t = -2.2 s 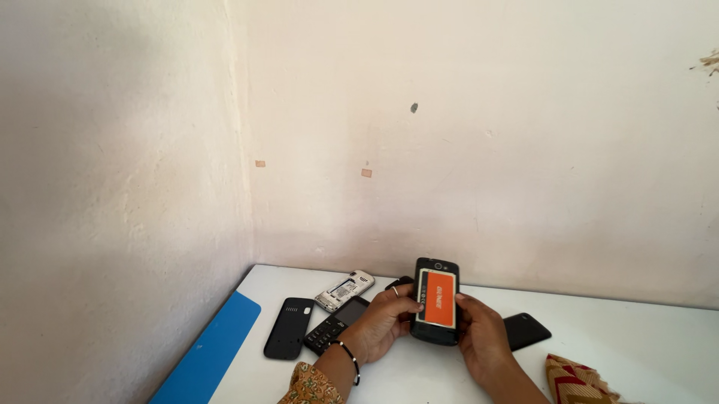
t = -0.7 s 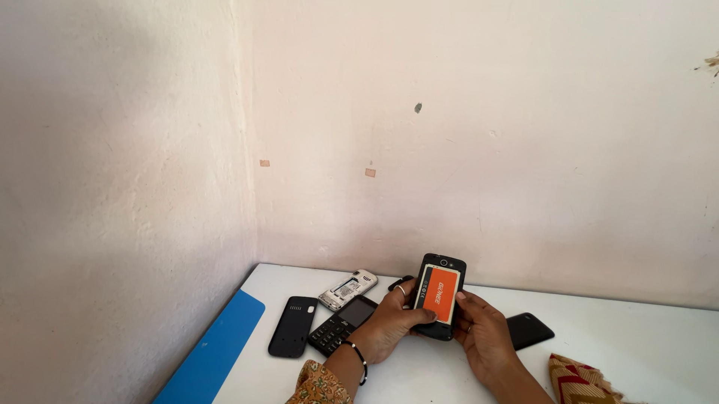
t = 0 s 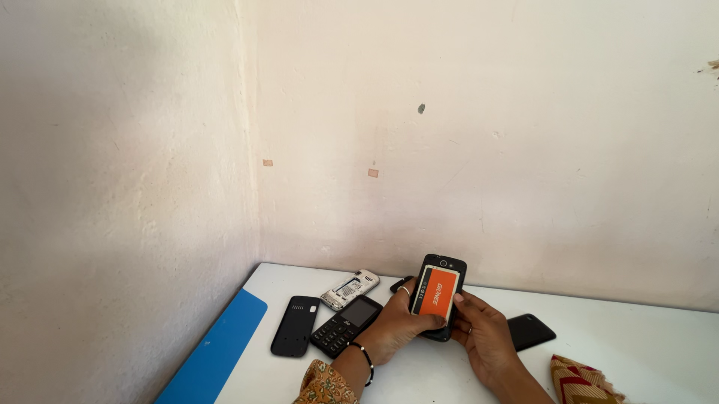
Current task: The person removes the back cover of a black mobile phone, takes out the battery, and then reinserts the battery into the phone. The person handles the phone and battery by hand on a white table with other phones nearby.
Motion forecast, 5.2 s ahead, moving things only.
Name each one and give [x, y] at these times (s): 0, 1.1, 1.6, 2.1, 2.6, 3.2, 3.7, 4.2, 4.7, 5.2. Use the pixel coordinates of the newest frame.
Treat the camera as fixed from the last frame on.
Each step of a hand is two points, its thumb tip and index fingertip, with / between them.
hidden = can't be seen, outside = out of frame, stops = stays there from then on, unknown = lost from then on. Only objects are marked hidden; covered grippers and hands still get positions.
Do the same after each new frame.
black smartphone with orange battery: [437, 296] [437, 296] [438, 297] [437, 303] [437, 307] [438, 314] [438, 321] [441, 327] stops
left hand: [445, 323]/[437, 290] [437, 309]/[429, 285] [434, 299]/[426, 286] [431, 300]/[429, 291] [431, 297]/[430, 290] [428, 295]/[436, 293] [427, 291]/[433, 294] [429, 293]/[436, 300] stops
right hand: [455, 294]/[445, 294] [452, 306]/[445, 293] [452, 301]/[445, 296] [455, 300]/[446, 302] [455, 297]/[448, 304] [455, 299]/[447, 300] [455, 298]/[445, 305] [460, 299]/[448, 307] [458, 297]/[449, 308] [444, 298]/[444, 307]

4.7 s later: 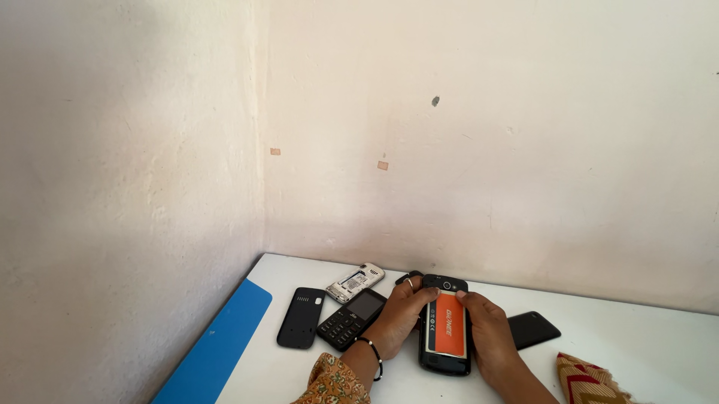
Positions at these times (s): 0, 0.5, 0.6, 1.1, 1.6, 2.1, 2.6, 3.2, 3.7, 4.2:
black smartphone with orange battery: [445, 323] [446, 323] [446, 323] [443, 317] [444, 310] [443, 302] [456, 291] [448, 288] stops
left hand: [436, 289]/[439, 297] [437, 289]/[441, 297] [437, 289]/[440, 296] [434, 291]/[437, 290] [436, 295]/[437, 288] [437, 289]/[429, 278] [444, 304]/[445, 289] [442, 308]/[434, 281] [443, 304]/[435, 274] [435, 292]/[440, 280]
right hand: [462, 292]/[452, 303] [448, 293]/[446, 301] [449, 294]/[447, 299] [441, 304]/[445, 298] [444, 301]/[448, 295] [436, 324]/[450, 289] [454, 304]/[469, 286] [458, 309]/[460, 285] [461, 310]/[464, 284] [467, 303]/[466, 287]

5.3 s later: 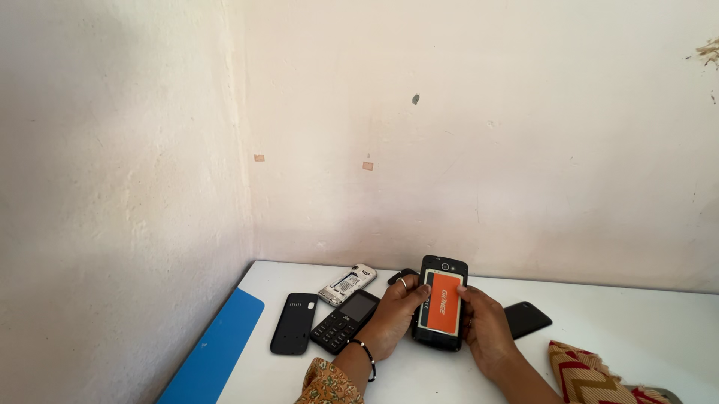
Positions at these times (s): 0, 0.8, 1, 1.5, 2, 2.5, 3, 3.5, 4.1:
black smartphone with orange battery: [440, 302] [445, 319] [444, 319] [437, 314] [436, 306] [429, 290] [436, 284] stops
left hand: [428, 286]/[436, 291] [429, 280]/[430, 293] [426, 282]/[430, 292] [420, 280]/[429, 286] [426, 297]/[424, 280] [419, 290]/[415, 276] [428, 306]/[416, 276] [426, 308]/[416, 275] [427, 297]/[417, 278]
right hand: [461, 286]/[447, 294] [460, 285]/[446, 299] [460, 284]/[444, 299] [454, 288]/[441, 299] [442, 297]/[435, 298] [437, 314]/[428, 296] [441, 309]/[438, 290] [434, 308]/[437, 291] [429, 305]/[437, 292]

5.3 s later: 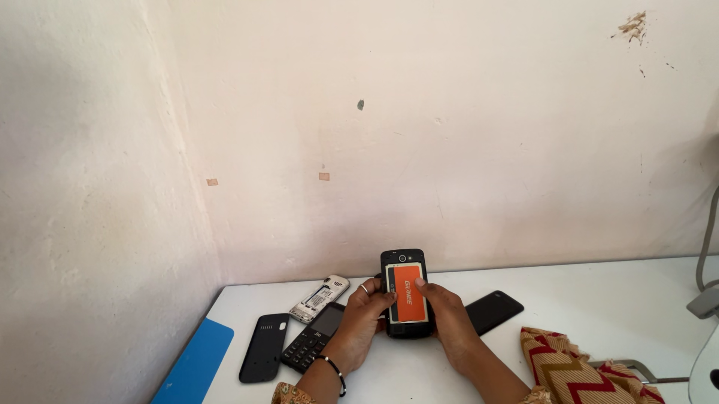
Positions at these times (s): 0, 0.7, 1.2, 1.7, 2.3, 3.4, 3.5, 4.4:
black smartphone with orange battery: [407, 293] [408, 294] [407, 300] [404, 306] [407, 318] [397, 301] [398, 300] [403, 300]
right hand: [421, 282]/[411, 299] [419, 286]/[409, 299] [421, 286]/[410, 299] [423, 281]/[410, 298] [420, 280]/[409, 305] [400, 330]/[400, 301] [402, 331]/[402, 301] [412, 321]/[403, 300]

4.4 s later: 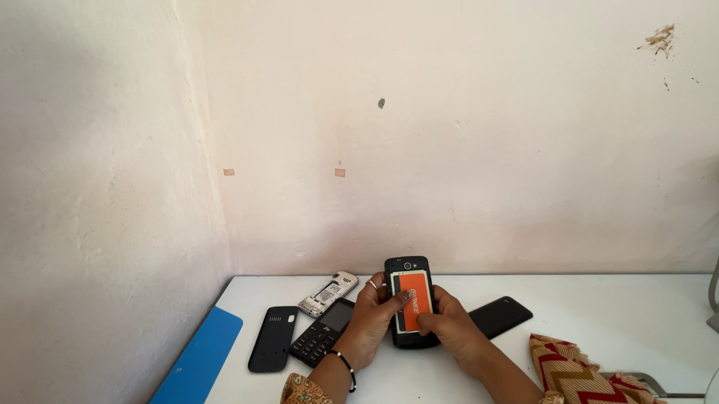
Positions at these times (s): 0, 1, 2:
black smartphone with orange battery: [411, 301] [411, 300] [417, 282]
left hand: [411, 290]/[406, 280] [409, 288]/[405, 278] [416, 285]/[403, 262]
right hand: [419, 323]/[410, 301] [421, 319]/[411, 300] [420, 296]/[425, 275]

